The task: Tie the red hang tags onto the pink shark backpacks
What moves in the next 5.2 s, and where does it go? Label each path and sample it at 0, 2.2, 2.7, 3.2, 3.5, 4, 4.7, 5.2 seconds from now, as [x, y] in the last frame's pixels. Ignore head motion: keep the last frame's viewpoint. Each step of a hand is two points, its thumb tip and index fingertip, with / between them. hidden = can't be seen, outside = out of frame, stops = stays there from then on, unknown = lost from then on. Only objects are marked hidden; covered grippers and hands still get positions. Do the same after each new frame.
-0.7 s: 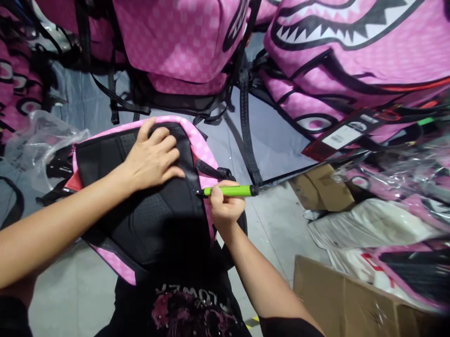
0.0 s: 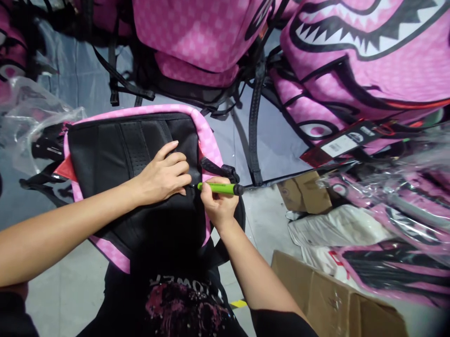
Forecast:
pink shark backpack: [141, 187] [123, 282] [166, 276] [171, 267] [173, 255] [167, 247] [153, 238] [148, 231]
green pen-shaped tool: [219, 188] hidden [154, 244] [165, 236] [155, 247] [154, 216] [141, 216] [140, 217]
left hand: [191, 190]/[183, 180] [157, 264]/[148, 230] [112, 197]/[105, 145] [133, 210]/[131, 158] [142, 207]/[138, 154] [139, 201]/[142, 159] [133, 192]/[133, 159] [136, 190]/[135, 158]

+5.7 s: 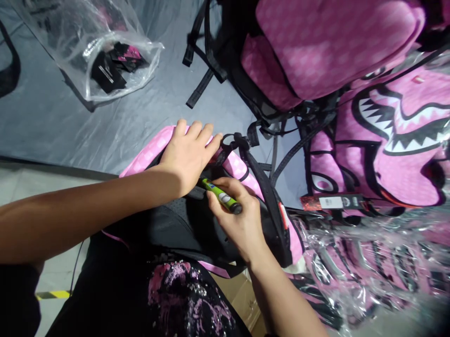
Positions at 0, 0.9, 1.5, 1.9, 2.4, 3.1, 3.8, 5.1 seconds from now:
pink shark backpack: [204, 206] [203, 202] [204, 207] [223, 222] [229, 228] [235, 227] [235, 219] [235, 219]
green pen-shaped tool: [220, 195] [219, 191] [223, 193] [226, 198] [206, 211] [207, 208] [199, 196] [206, 193]
left hand: [208, 165]/[222, 136] [212, 163]/[223, 135] [207, 167]/[226, 136] [189, 177]/[222, 129] [176, 175]/[218, 129] [171, 171]/[219, 131] [168, 162]/[209, 122] [168, 160]/[208, 122]
right hand: [208, 193]/[208, 184] [225, 198]/[205, 187] [229, 200]/[210, 188] [223, 204]/[212, 194] [202, 215]/[193, 205] [205, 209]/[195, 197] [192, 196]/[184, 186] [201, 191]/[195, 184]

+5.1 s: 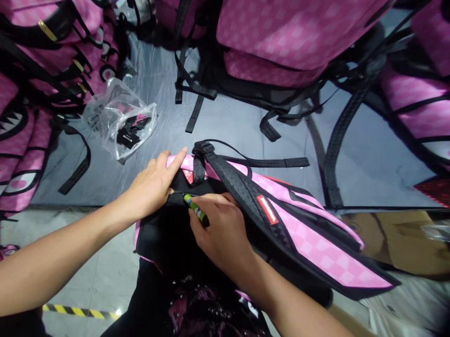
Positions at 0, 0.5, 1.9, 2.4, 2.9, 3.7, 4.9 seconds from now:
pink shark backpack: [243, 234] [242, 236] [229, 233] [168, 176] [157, 224] [159, 214] [140, 255]
green pen-shaped tool: [196, 210] [191, 208] [184, 209] [164, 215] [104, 234] [133, 125] hidden
small black tag: hidden hidden hidden hidden hidden [129, 136] [99, 178]
left hand: [166, 187]/[185, 149] [166, 187]/[184, 150] [161, 184]/[180, 151] [153, 207]/[155, 160] [142, 204]/[150, 161] [136, 189]/[149, 157] [88, 177]/[111, 158]
right hand: [190, 208]/[184, 203] [186, 207]/[181, 202] [181, 207]/[174, 201] unknown

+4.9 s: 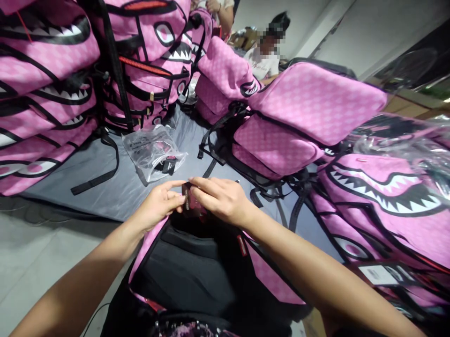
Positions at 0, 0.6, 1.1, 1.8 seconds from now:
pink shark backpack: [207, 262] [217, 272] [215, 267] [220, 278]
green pen-shaped tool: hidden hidden [235, 243] [184, 231]
left hand: [186, 194]/[184, 184] [170, 242]/[161, 212] [166, 243]/[159, 221] [172, 248]/[165, 225]
right hand: [201, 194]/[192, 190] [213, 235]/[205, 238] [196, 238]/[188, 236] [177, 236]/[178, 236]

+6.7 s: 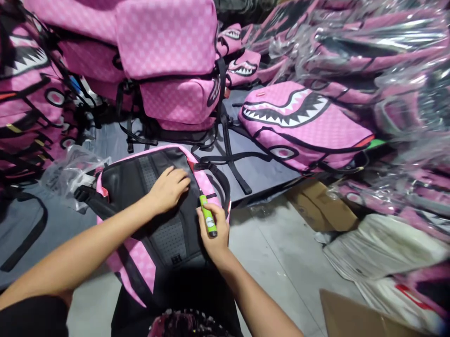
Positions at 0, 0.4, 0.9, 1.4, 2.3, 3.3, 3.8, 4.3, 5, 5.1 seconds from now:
pink shark backpack: [162, 225] [159, 212] [154, 201] [149, 200] [149, 200] [169, 242] [169, 256] [174, 238] [162, 228] [160, 230]
green pen-shaped tool: [207, 214] [222, 196] [215, 182] [205, 183] [208, 183] [195, 234] [172, 253] [189, 218] [179, 205] [176, 206]
left hand: [184, 190]/[186, 184] [192, 190]/[188, 181] [192, 191]/[187, 187] [188, 191]/[184, 190] [188, 191]/[185, 190] [166, 223]/[153, 216] [150, 200]/[150, 176] [166, 204]/[175, 170] [164, 194]/[171, 169] [164, 193]/[171, 169]
right hand: [205, 212]/[208, 206] [215, 193]/[216, 190] [204, 179]/[205, 185] [196, 181]/[197, 187] [196, 180]/[198, 187] [165, 226]/[164, 206] [163, 245]/[155, 236] [178, 217]/[174, 208] [173, 208]/[168, 204] [172, 209]/[166, 204]

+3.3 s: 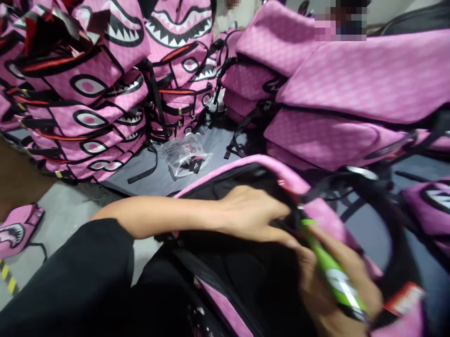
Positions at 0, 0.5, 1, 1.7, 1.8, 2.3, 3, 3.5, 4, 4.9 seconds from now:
pink shark backpack: [281, 253] [241, 260] [251, 250] [241, 233] [237, 233] [234, 229] [233, 226] [233, 227] [235, 229] [255, 246]
green pen-shaped tool: [334, 271] [269, 263] [290, 249] [276, 228] [271, 225] [270, 223] [266, 222] [266, 222] [268, 224] [264, 227]
left hand: [291, 236]/[268, 219] [248, 203]/[261, 184] [253, 217]/[287, 194] [254, 207]/[278, 190] [255, 206]/[277, 190] [256, 202]/[275, 190] [256, 205]/[276, 190] [256, 206]/[277, 190] [255, 204]/[275, 191] [231, 207]/[269, 184]
right hand: [286, 237]/[295, 220] [257, 249]/[257, 236] [273, 237]/[273, 227] [266, 226]/[260, 218] [265, 225]/[258, 217] [263, 222]/[252, 215] [261, 221]/[253, 215] [262, 221]/[257, 214] [262, 215]/[258, 216] [258, 219]/[254, 218]

